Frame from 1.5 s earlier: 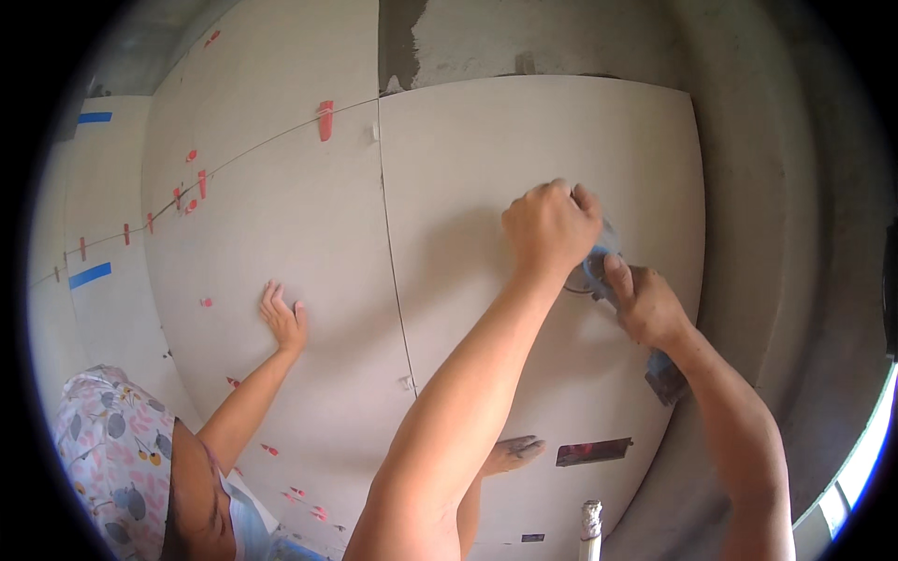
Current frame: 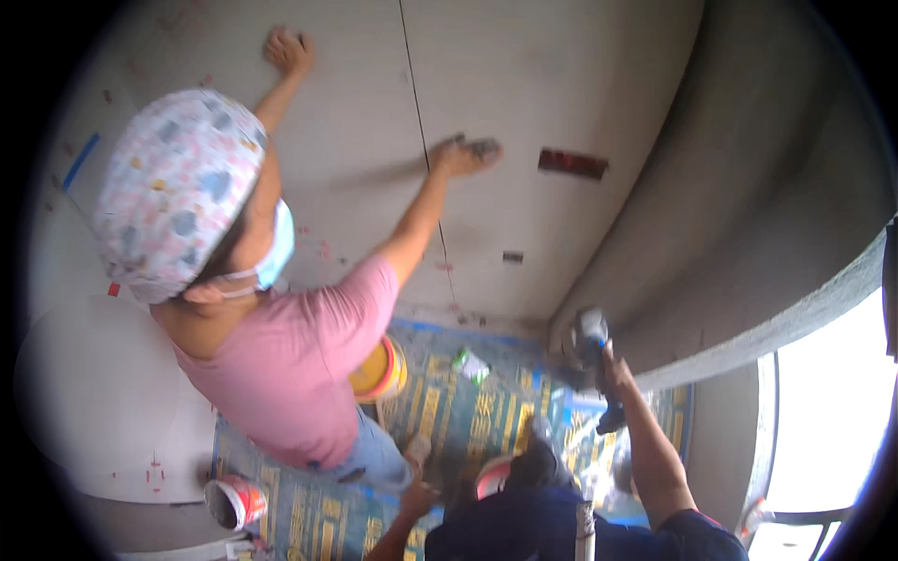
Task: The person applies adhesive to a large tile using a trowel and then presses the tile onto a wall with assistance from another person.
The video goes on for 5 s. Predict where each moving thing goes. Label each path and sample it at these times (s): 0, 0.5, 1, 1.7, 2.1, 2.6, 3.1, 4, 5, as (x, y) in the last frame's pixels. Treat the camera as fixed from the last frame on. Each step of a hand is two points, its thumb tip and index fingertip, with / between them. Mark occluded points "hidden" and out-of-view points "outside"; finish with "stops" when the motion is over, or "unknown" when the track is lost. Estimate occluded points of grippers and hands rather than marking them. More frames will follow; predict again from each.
handheld tile vibrator: (595, 351) (597, 375) (599, 391) (542, 444) (544, 442) (553, 440) (562, 423) hidden hidden
left hand: (439, 493)/(430, 491) (446, 469)/(437, 474) (486, 366)/(478, 372) (447, 301)/(443, 303) (458, 270)/(459, 272) (478, 253)/(480, 252) (467, 248)/(468, 246) (459, 260)/(457, 261) (446, 216)/(426, 203)
right hand: (605, 339)/(594, 357) (598, 484)/(603, 497) (589, 421)/(593, 414) (538, 448)/(542, 458) (556, 430)/(560, 431) (533, 450)/(540, 454) (566, 360)/(570, 362) (578, 266)/(583, 260) (581, 256)/(577, 255)

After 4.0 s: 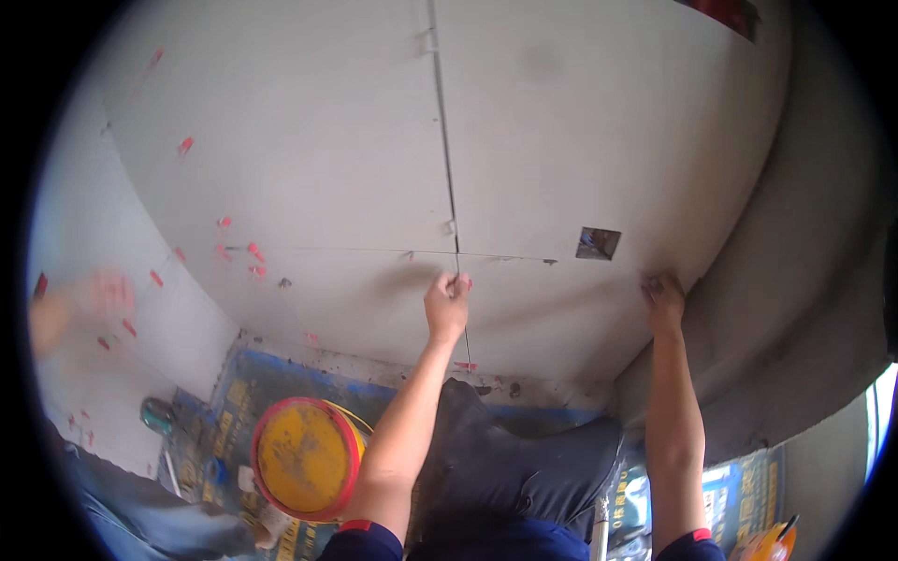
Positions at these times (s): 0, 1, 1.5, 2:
left hand: (467, 276)/(462, 282) (441, 170)/(400, 141) (440, 156)/(385, 121) (441, 156)/(390, 125)
right hand: (665, 274)/(666, 267) (655, 265)/(648, 265) (652, 272)/(650, 270) (747, 285)/(759, 276)

